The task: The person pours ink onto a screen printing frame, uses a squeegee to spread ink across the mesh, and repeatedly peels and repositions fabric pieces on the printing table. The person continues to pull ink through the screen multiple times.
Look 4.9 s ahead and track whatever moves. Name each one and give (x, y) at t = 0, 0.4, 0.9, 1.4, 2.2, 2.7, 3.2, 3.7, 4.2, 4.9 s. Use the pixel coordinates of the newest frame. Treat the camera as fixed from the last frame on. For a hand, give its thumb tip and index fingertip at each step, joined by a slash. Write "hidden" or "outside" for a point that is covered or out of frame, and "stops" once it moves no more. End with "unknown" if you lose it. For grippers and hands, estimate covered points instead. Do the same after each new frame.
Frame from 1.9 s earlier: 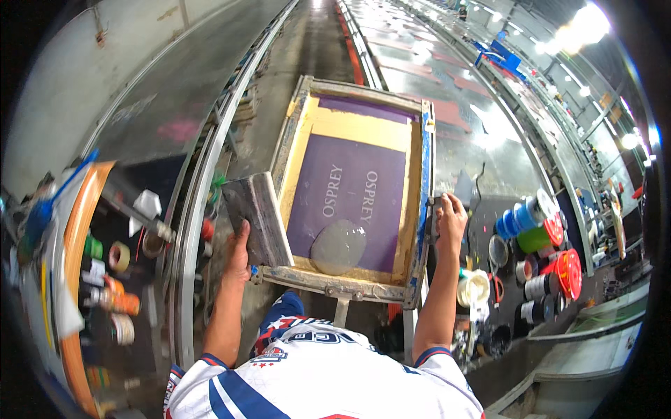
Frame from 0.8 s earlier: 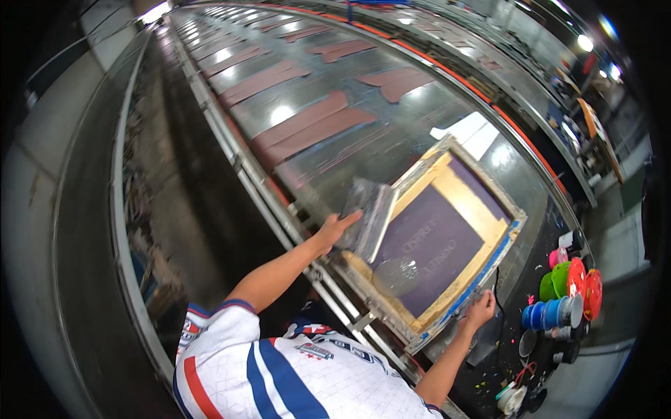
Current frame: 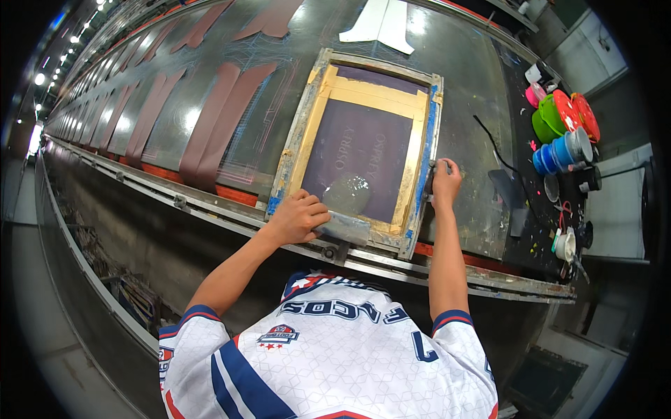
squeegee: (338, 226) (348, 223) (347, 215) (379, 123) (368, 157) (381, 123) (359, 200) (381, 120) (359, 198) (351, 208)
left hand: (314, 234)/(327, 218) (327, 224)/(334, 213) (323, 217)/(335, 206) (357, 126)/(365, 116) (349, 161)/(355, 149) (365, 127)/(371, 115) (333, 212)/(346, 196) (364, 123)/(368, 113) (337, 206)/(347, 191) (329, 214)/(339, 205)
right hand: (438, 163)/(439, 163) (441, 167)/(444, 169) (443, 167)/(444, 168) (442, 168)/(444, 169) (443, 170)/(443, 171) (393, 133)/(398, 126) (377, 210)/(373, 200) (394, 131)/(396, 123) (376, 209)/(374, 193) (445, 163)/(447, 170)

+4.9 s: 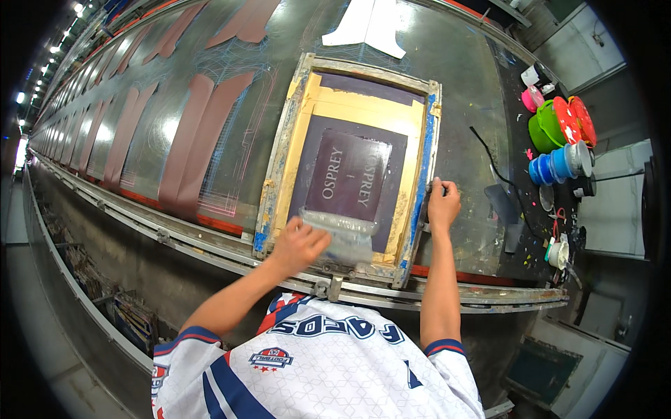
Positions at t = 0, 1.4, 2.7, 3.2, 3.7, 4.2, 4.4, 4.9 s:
screen printing frame: (353, 168) (238, 138) (227, 140) (227, 140) (227, 140) (249, 148) (247, 144) (242, 140)
squeegee: (340, 238) (228, 198) (216, 177) (240, 110) (214, 192) (204, 217) (213, 176) (211, 171)
left hand: (316, 246)/(327, 237) (218, 203)/(211, 194) (200, 180)/(200, 173) (225, 115)/(222, 107) (198, 195)/(198, 186) (188, 218)/(191, 208) (194, 183)/(197, 173) (194, 175)/(198, 169)
right hand: (437, 179)/(439, 185) (328, 145)/(333, 151) (233, 187)/(228, 172) (255, 117)/(260, 109) (231, 200)/(230, 183) (308, 148)/(319, 153) (303, 148)/(314, 152) (302, 143)/(308, 148)

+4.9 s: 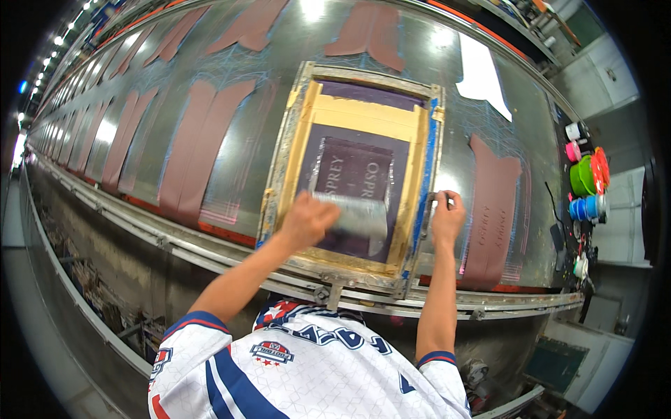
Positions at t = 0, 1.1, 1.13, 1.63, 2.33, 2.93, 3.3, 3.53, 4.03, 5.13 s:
screen printing frame: (354, 173) (225, 147) (221, 147) (227, 146) (227, 146) (227, 146) (227, 146) (235, 150) (230, 145) (214, 140)
squeegee: (354, 216) (200, 204) (197, 200) (226, 112) (215, 149) (208, 170) (196, 198) (197, 216) (219, 126) (191, 191)
left hand: (327, 218)/(335, 212) (183, 207)/(185, 195) (182, 201)/(184, 189) (214, 120)/(214, 111) (200, 155)/(198, 148) (196, 168)/(194, 166) (182, 202)/(181, 191) (182, 215)/(184, 208) (201, 129)/(202, 126) (177, 195)/(178, 185)
right hand: (441, 193)/(441, 196) (280, 153)/(284, 153) (278, 153)/(282, 153) (232, 122)/(243, 112) (227, 160)/(228, 150) (221, 178)/(220, 166) (272, 142)/(292, 141) (292, 148)/(300, 155) (286, 147)/(293, 156) (264, 138)/(270, 142)

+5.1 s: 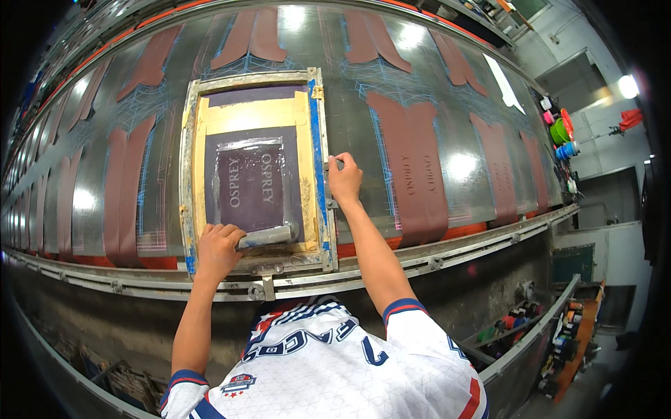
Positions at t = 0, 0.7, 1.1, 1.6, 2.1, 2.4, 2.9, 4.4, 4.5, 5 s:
squeegee: (262, 238) (252, 134) (261, 234) (257, 135) (260, 229) (266, 233) (264, 255) (251, 247) (247, 248) (238, 251)
left hand: (240, 250)/(243, 236) (239, 145)/(232, 138) (238, 238)/(241, 230) (243, 146)/(236, 137) (243, 238)/(240, 232) (245, 240)/(242, 228) (240, 257)/(242, 247) (235, 249)/(233, 249) (233, 250)/(230, 250) (226, 257)/(223, 254)
right hand: (331, 156)/(335, 159) (265, 144)/(274, 133) (283, 237)/(274, 221) (272, 141)/(273, 131) (276, 231)/(275, 213) (341, 151)/(350, 153) (337, 155)/(342, 162) (355, 145)/(359, 157) (357, 145)/(360, 158) (350, 147)/(352, 158)

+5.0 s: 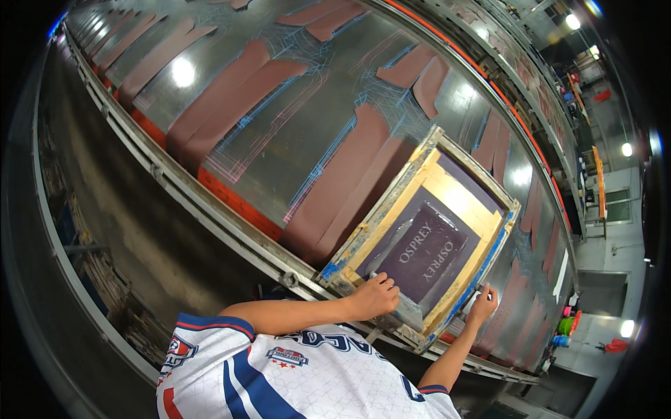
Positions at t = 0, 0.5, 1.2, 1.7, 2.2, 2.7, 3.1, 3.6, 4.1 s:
left hand: (384, 302)/(385, 299) (385, 307)/(389, 301) (391, 303)/(395, 298) (391, 302)/(395, 296) (394, 300)/(395, 296) (390, 303)/(392, 299) (391, 302)/(393, 298) (394, 299)/(396, 297) (390, 298)/(397, 291)
right hand: (488, 284)/(483, 290) (484, 288)/(479, 293) (480, 299)/(474, 305) (480, 294)/(474, 301) (483, 293)/(477, 299) (486, 289)/(481, 294) (487, 287)/(483, 293) (482, 284)/(480, 290) (477, 287)/(475, 290)

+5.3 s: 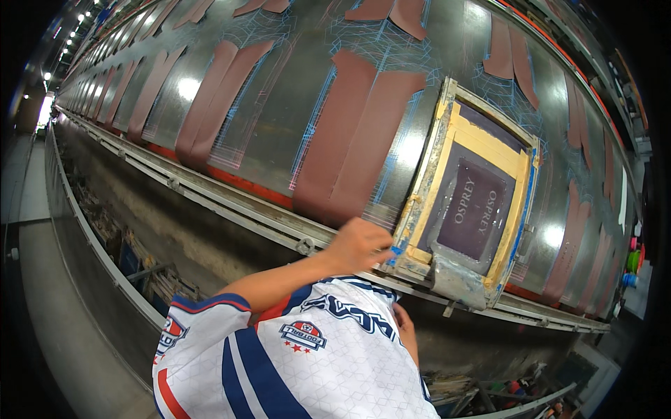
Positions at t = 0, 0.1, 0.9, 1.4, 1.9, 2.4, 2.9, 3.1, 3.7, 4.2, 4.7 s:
left hand: (389, 257)/(390, 242) (346, 227)/(344, 220) (317, 208)/(316, 205) (330, 218)/(319, 205) (311, 197)/(307, 196) (302, 187)/(302, 193) (296, 187)/(297, 191) (295, 188)/(294, 192) (292, 186)/(292, 190) (295, 193)/(294, 195) (297, 207)/(286, 208)
right hand: (391, 315)/(392, 308) (377, 295)/(380, 283) (379, 214)/(370, 217) (399, 196)/(395, 197) (405, 206)/(400, 207) (395, 223)/(389, 225) (393, 226)/(389, 230) (393, 227)/(388, 231) (391, 228)/(385, 231) (390, 227)/(384, 229) (374, 239)/(364, 236)

